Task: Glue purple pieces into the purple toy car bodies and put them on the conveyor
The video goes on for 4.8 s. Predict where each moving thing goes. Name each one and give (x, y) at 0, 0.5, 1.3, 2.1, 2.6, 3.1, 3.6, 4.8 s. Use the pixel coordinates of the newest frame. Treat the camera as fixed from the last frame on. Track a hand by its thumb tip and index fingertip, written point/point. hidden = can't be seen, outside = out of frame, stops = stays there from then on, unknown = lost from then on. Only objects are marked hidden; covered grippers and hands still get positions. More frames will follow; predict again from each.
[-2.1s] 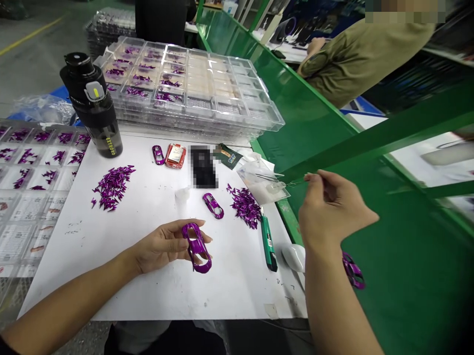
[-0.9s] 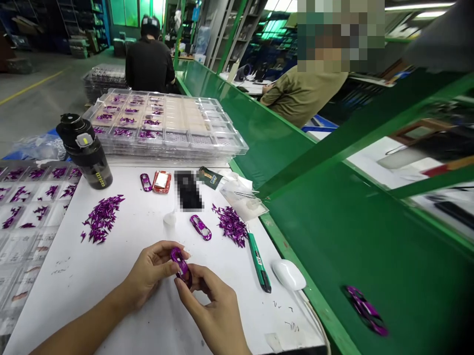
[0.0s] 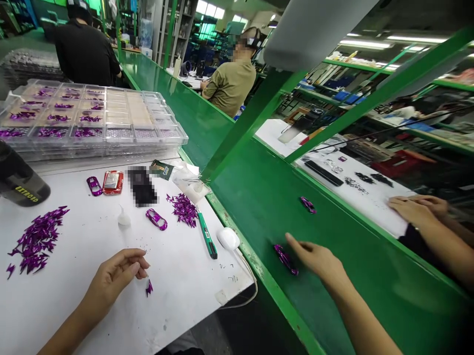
purple toy car body: (286, 259) (161, 264) (110, 253) (107, 248) (107, 248) (107, 249) (106, 249) (111, 255)
white glue bottle: (124, 219) (124, 219) (153, 225) (152, 261) (150, 259) (152, 263) (146, 261) (106, 214)
left hand: (137, 260)/(145, 255) (135, 262)/(145, 249) (121, 246)/(119, 229) (120, 246)/(118, 228) (120, 247)/(118, 229) (122, 252)/(118, 229) (121, 250)/(118, 229) (123, 247)/(120, 235)
right hand: (283, 230)/(295, 247) (160, 267)/(164, 255) (143, 213)/(145, 218) (133, 252)/(142, 267) (133, 250)/(141, 267) (135, 257)/(147, 274) (132, 256)/(147, 273) (164, 197)/(166, 197)

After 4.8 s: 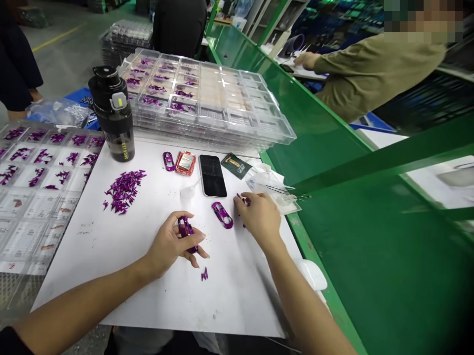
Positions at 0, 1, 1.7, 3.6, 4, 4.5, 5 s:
white glue bottle: (190, 193) (190, 193) (190, 193) (250, 269) (246, 269) (246, 270) (245, 217)
left hand: (206, 233)/(193, 217) (187, 213)/(193, 211) (189, 217)/(191, 214) (206, 237)/(191, 209) (207, 237)/(193, 212) (207, 237)/(193, 212) (200, 234)/(193, 211)
right hand: (240, 197)/(240, 197) (200, 228)/(193, 217) (183, 233)/(190, 220) (226, 251)/(243, 276) (222, 253)/(230, 277) (221, 249)/(229, 273) (243, 211)/(231, 202)

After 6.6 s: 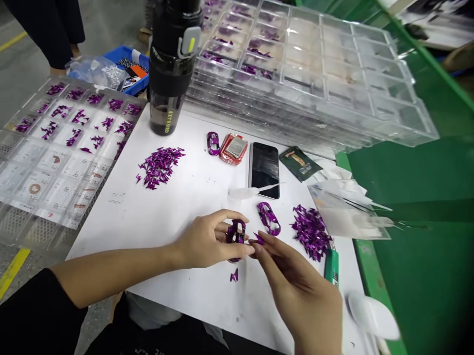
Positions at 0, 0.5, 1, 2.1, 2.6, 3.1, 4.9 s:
purple toy car body: (236, 237) (240, 235) (241, 233) (239, 234) (240, 239) (246, 257) (235, 230)
left hand: (263, 259)/(249, 226) (259, 256)/(253, 224) (256, 251)/(253, 224) (250, 250)/(256, 212) (250, 256)/(249, 213) (236, 259)/(264, 238) (234, 206)/(257, 241)
right hand: (256, 246)/(260, 236) (263, 246)/(267, 234) (244, 243)/(247, 230) (244, 245)/(248, 233) (243, 246)/(244, 225) (244, 263)/(246, 248) unknown

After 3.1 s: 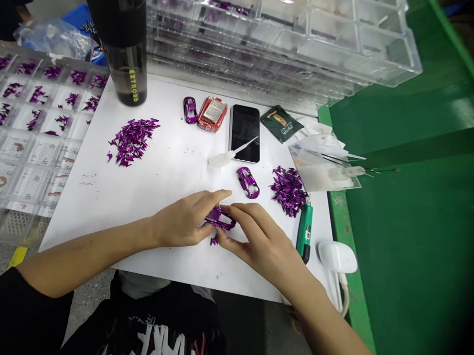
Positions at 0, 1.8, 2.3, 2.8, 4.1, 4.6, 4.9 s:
purple toy car body: (220, 218) (214, 189) (220, 180) (213, 204) (210, 198) (212, 199) (214, 201)
thin metal needle: (382, 170) (382, 170) hidden hidden (245, 203) (241, 198) (324, 186)
left hand: (212, 222)/(236, 197) (207, 169)/(229, 201) (229, 196)/(220, 187) (227, 218)/(220, 183) (211, 207)/(220, 197) stops

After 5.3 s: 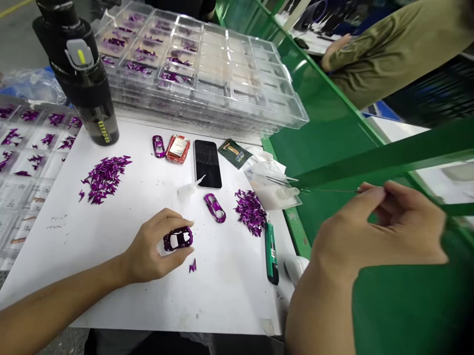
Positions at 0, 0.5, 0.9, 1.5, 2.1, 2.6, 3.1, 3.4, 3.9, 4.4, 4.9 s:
purple toy car body: (178, 240) (189, 230) (193, 232) (203, 247) (209, 253) (421, 267) outside hidden hidden hidden hidden
purple toy car body: (215, 207) (215, 207) (215, 207) (215, 207) (215, 207) (215, 207) (215, 207) (187, 218) (170, 226) (172, 218) (172, 218)
white glue bottle: (186, 192) (186, 192) (186, 192) (186, 192) (186, 192) (186, 192) (186, 192) (186, 192) (196, 187) (228, 274) (223, 268)
thin metal needle: (337, 191) (320, 190) (334, 188) hidden hidden hidden hidden hidden hidden (307, 189) (307, 189)
left hand: (190, 247)/(197, 224) (187, 231)/(189, 211) (187, 228)/(189, 211) (190, 235)/(186, 215) (188, 232)/(184, 214) (198, 271)/(208, 238) (196, 253)/(204, 242) (185, 223)/(182, 203) (182, 219)/(179, 204) (189, 232)/(179, 198) (187, 229)/(179, 199)
right hand: (367, 187)/(376, 179) (332, 185)/(338, 176) (365, 188)/(371, 175) (333, 198)/(318, 188) (183, 248)/(181, 240) (376, 243)/(379, 260) (236, 219)/(238, 210) (191, 226)/(195, 219) (197, 190)/(191, 184) (204, 250)/(218, 283) (202, 245)/(213, 276)

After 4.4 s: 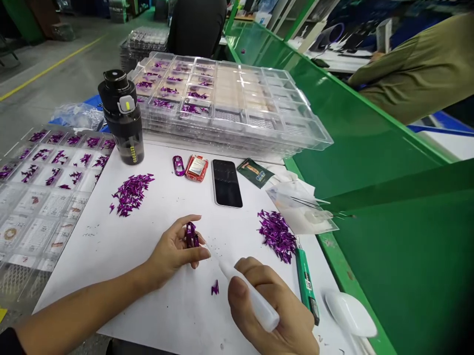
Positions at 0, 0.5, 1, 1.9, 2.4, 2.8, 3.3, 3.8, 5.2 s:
purple toy car body: (192, 237) (192, 236) (192, 236) (197, 246) (194, 242) (195, 245) (195, 245) (197, 250) (192, 236)
white glue bottle: (256, 301) (250, 293) (250, 293) (213, 223) (213, 223) (213, 223) (213, 223) (213, 223) (259, 305)
small purple piece: hidden hidden hidden hidden (211, 242) (203, 237) hidden hidden hidden
left hand: (212, 252)/(200, 217) (210, 249)/(200, 218) (210, 249)/(201, 219) (216, 259)/(207, 235) (194, 225)/(199, 224) (197, 229)/(202, 227) (195, 229)/(198, 228) (199, 235)/(205, 235) (211, 252)/(197, 221)
right hand: (229, 271)/(245, 307) (226, 266)/(239, 299) (228, 267)/(242, 298) (261, 212)/(262, 214) (218, 248)/(218, 245) (210, 247)/(203, 239) (194, 252)/(193, 233) (190, 242)/(194, 252) (227, 280)/(250, 307)

